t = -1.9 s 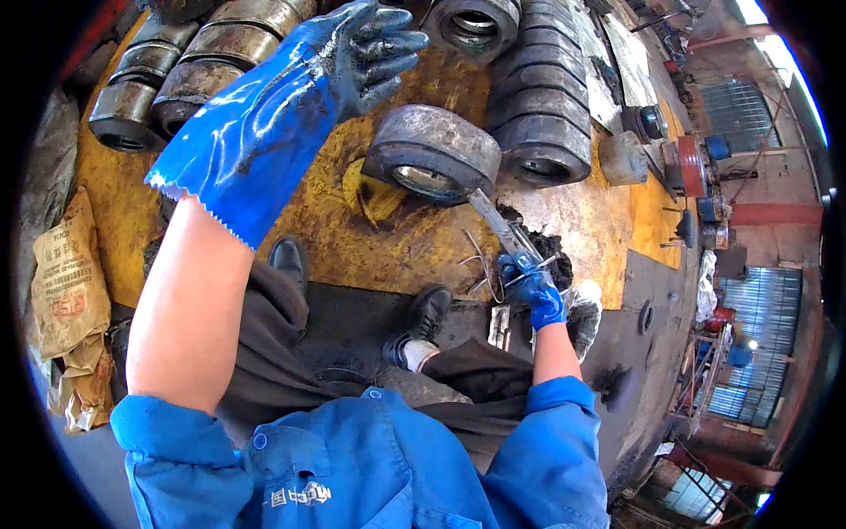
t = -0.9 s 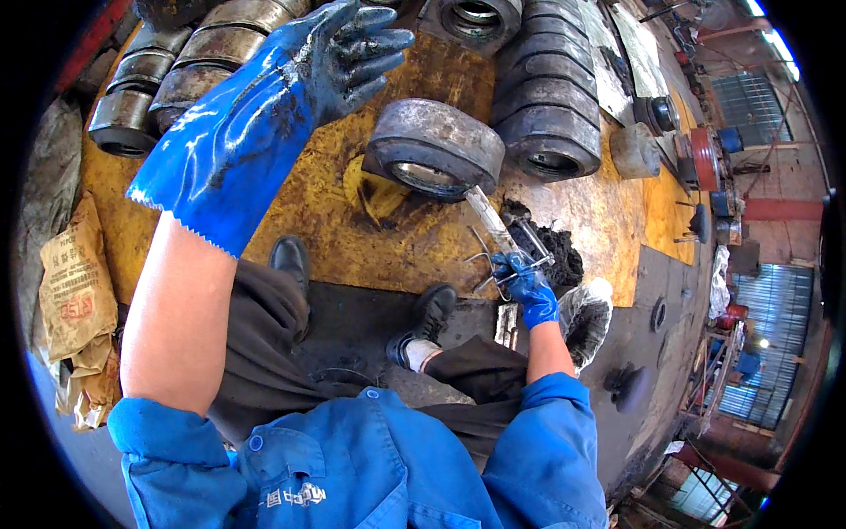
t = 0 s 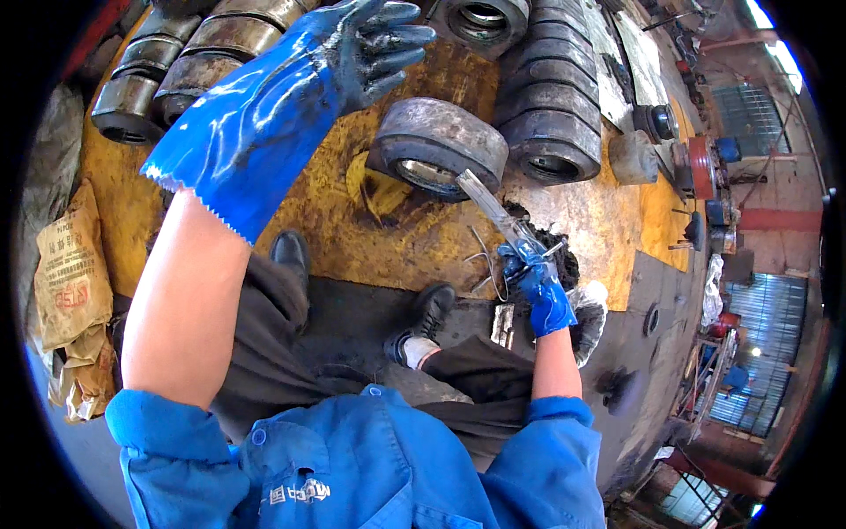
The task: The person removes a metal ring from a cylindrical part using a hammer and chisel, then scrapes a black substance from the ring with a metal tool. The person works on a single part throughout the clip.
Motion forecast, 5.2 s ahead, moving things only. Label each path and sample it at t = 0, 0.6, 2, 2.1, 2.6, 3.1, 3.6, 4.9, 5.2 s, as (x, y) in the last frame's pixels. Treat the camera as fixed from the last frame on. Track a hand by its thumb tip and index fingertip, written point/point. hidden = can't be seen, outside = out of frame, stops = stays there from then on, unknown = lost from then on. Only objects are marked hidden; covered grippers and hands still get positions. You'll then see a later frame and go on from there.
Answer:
flat metal chisel with cross handle: (498, 218) (443, 186) (464, 232) (441, 222) (403, 251) (422, 259) (396, 244) (398, 236) (423, 245)
left hand: (370, 1)/(408, 13) outside outside outside/(381, 0) outside/(396, 4) outside/(395, 2) outside/(391, 6) (376, 9)/(410, 25) (396, 13)/(427, 27)
right hand: (519, 242)/(514, 238) (459, 204)/(453, 197) (461, 231)/(456, 220) (450, 225)/(444, 216) (411, 259)/(410, 249) (437, 273)/(426, 271) (407, 255)/(397, 251) (419, 267)/(410, 263) (441, 269)/(432, 265)

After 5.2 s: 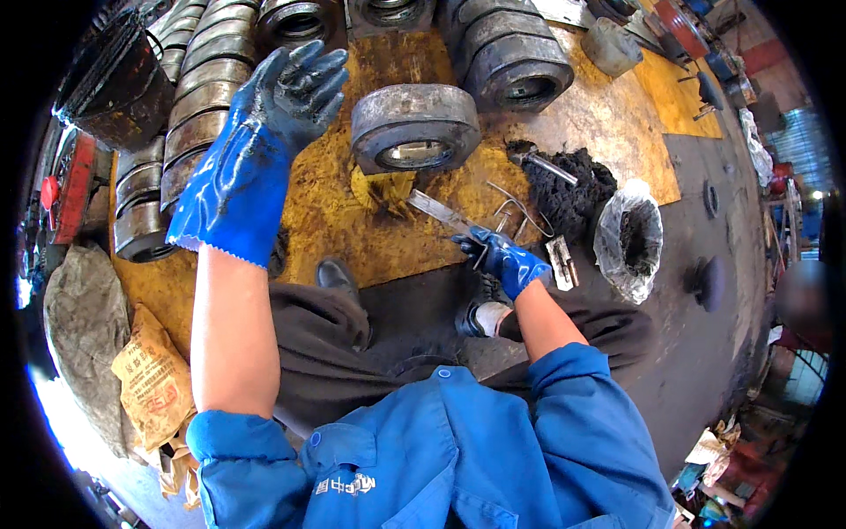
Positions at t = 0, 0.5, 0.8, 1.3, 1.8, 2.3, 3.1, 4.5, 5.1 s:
flat metal chisel with cross handle: (448, 218) (401, 243) (391, 219) (398, 218) (413, 227) (396, 223) stops
left hand: (285, 54)/(321, 45) (291, 56)/(329, 53) (264, 75)/(305, 68) (271, 70)/(316, 66) (280, 62)/(322, 62) (275, 69)/(321, 64) (274, 74)/(318, 70) (345, 198)/(348, 181) (344, 197)/(352, 183)
right hand: (473, 232)/(465, 233) (413, 253)/(401, 253) (396, 229)/(385, 229) (408, 230)/(396, 229) (420, 240)/(412, 240) (403, 235)/(393, 234) (401, 229)/(394, 228) (406, 227)/(400, 231) (410, 229)/(405, 234)

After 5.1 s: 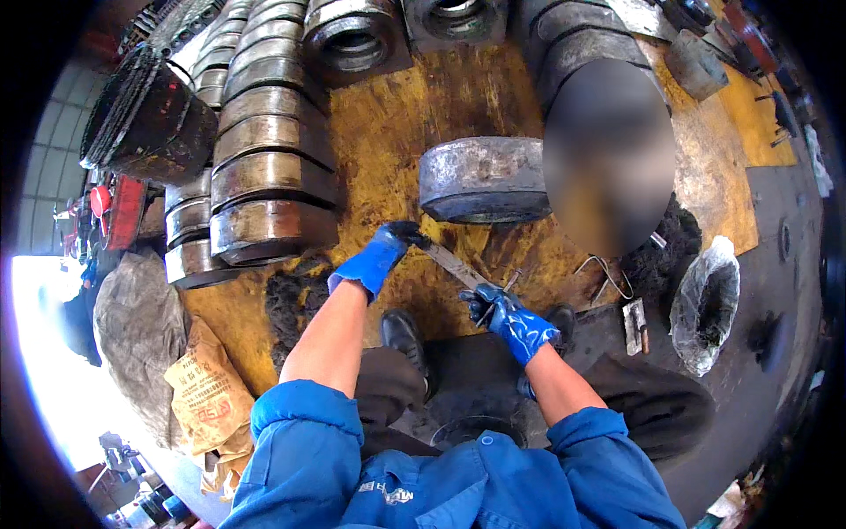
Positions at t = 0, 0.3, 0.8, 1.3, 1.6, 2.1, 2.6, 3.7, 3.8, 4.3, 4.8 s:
flat metal chisel with cross handle: (459, 271) (449, 269) (662, 176) (724, 310) (680, 332) (670, 366) (749, 267) (504, 232) stops
left hand: (405, 243)/(414, 226) (372, 233)/(380, 213) (314, 195)/(330, 162) (300, 196)/(317, 168) (318, 191)/(334, 172) (316, 191)/(324, 169) (310, 206)/(328, 178) (384, 184)/(383, 156) (386, 184)/(386, 156) (395, 187)/(393, 160) (417, 208)/(416, 181)
right hand: (477, 286)/(471, 289) (479, 287)/(471, 288) (694, 221)/(678, 220) (723, 321)/(718, 315) (674, 340)/(677, 333) (659, 380)/(673, 363) (744, 329)/(755, 293) (537, 258)/(526, 241) (537, 258)/(527, 241) (528, 252)/(521, 241) (533, 253)/(529, 244)

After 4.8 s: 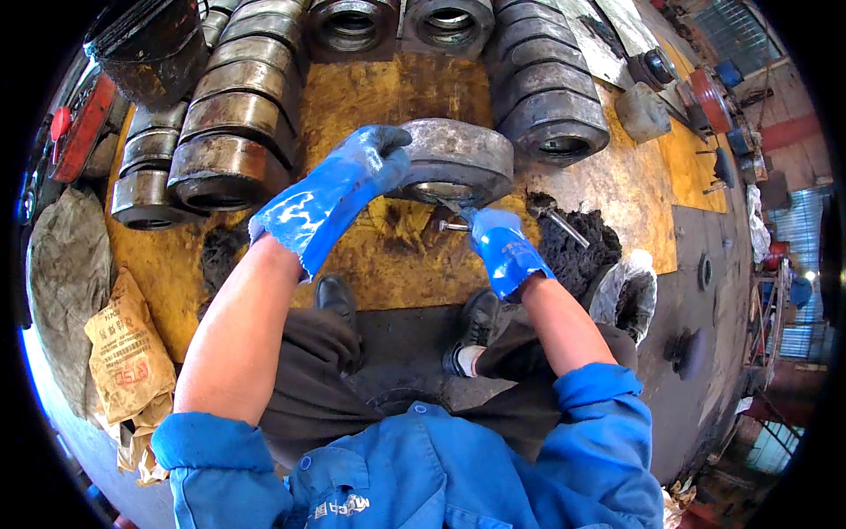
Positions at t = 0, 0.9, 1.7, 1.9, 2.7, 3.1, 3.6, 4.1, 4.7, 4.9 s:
flat metal chisel with cross handle: (452, 206) (450, 209) (449, 208) (448, 208) (442, 217) (440, 219) (442, 218) stops
left hand: (400, 159)/(400, 140) (393, 156)/(393, 139) (390, 153)/(391, 137) (389, 153)/(393, 136) (428, 242)/(429, 228) (433, 245)/(433, 237) (429, 240)/(426, 233) (434, 245)/(433, 236) (431, 244)/(436, 233) (430, 239)/(442, 225)
right hand: (476, 231)/(473, 225) (474, 233)/(466, 220) (473, 231)/(463, 218) (471, 233)/(463, 220) (441, 243)/(442, 241) (434, 250)/(439, 251) (439, 243)/(443, 243) (434, 251)/(437, 249) (448, 254)/(448, 246) (519, 235)/(519, 223)

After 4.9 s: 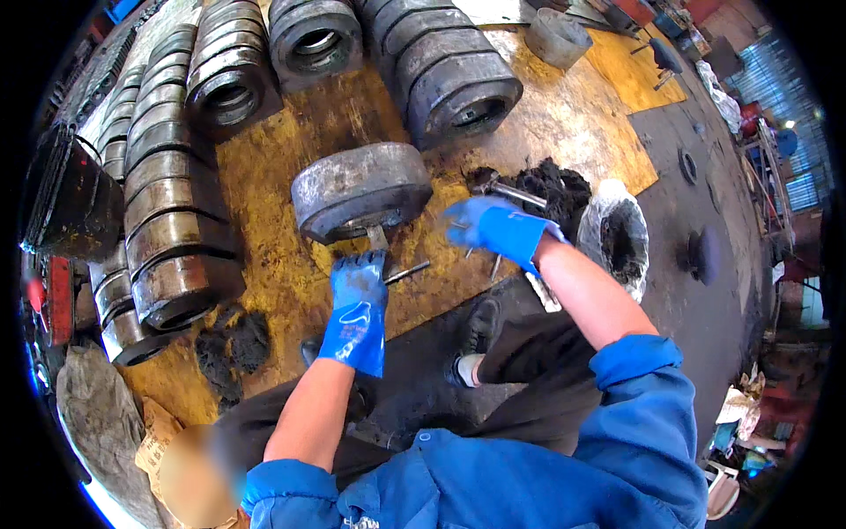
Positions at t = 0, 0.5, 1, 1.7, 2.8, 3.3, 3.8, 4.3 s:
metal-handled hammer: (514, 193) (494, 194) (513, 148) (445, 289) (418, 289) (425, 294) (505, 227) (510, 203)
left hand: (372, 274)/(379, 255) (366, 265)/(371, 254) (374, 258)/(379, 252) (376, 256)/(378, 252) (375, 268)/(378, 261) (369, 267)/(372, 259) (373, 272)/(377, 254) (377, 265)/(378, 256)
right hand: (459, 233)/(455, 219) (509, 227)/(516, 205) (507, 188)/(508, 188) (416, 294)/(419, 288) (404, 304)/(407, 303) (409, 303)/(413, 299) (497, 220)/(494, 228) (421, 253)/(409, 241)

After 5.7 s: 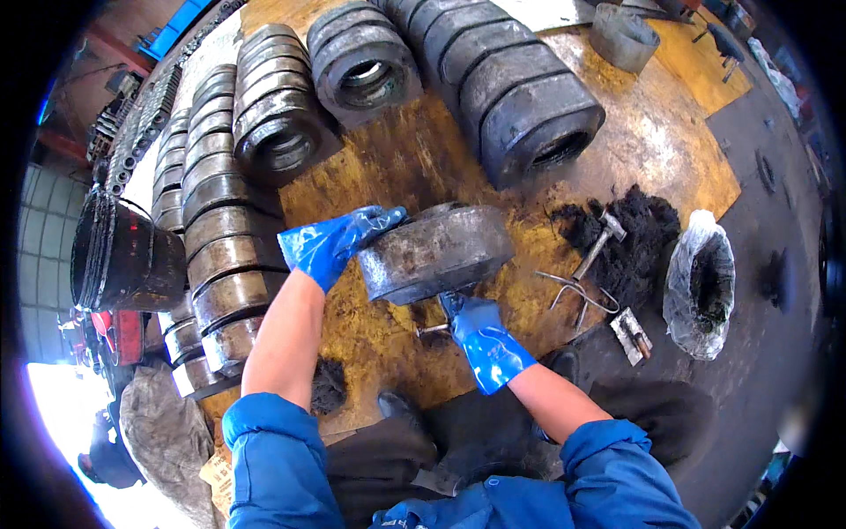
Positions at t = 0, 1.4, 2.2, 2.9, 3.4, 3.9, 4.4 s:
flat metal chisel with cross handle: (447, 304) (458, 311) (509, 325) (468, 352) (450, 348) (471, 367) (509, 386)
greasy metal ring: (434, 210) (406, 200) (161, 185) (221, 237) (223, 228) (258, 240) (288, 267)
left hand: (399, 218)/(405, 224) (372, 204)/(368, 201) (207, 255)/(218, 232) (294, 321)/(357, 251) (285, 316)/(344, 242) (285, 299)/(322, 287) (290, 310)/(312, 303)
right hand: (451, 306)/(452, 306) (456, 320)/(452, 310) (521, 360)/(509, 325) (533, 397)/(468, 363) (514, 378)/(450, 369) (551, 393)/(471, 386) (578, 405)/(504, 399)

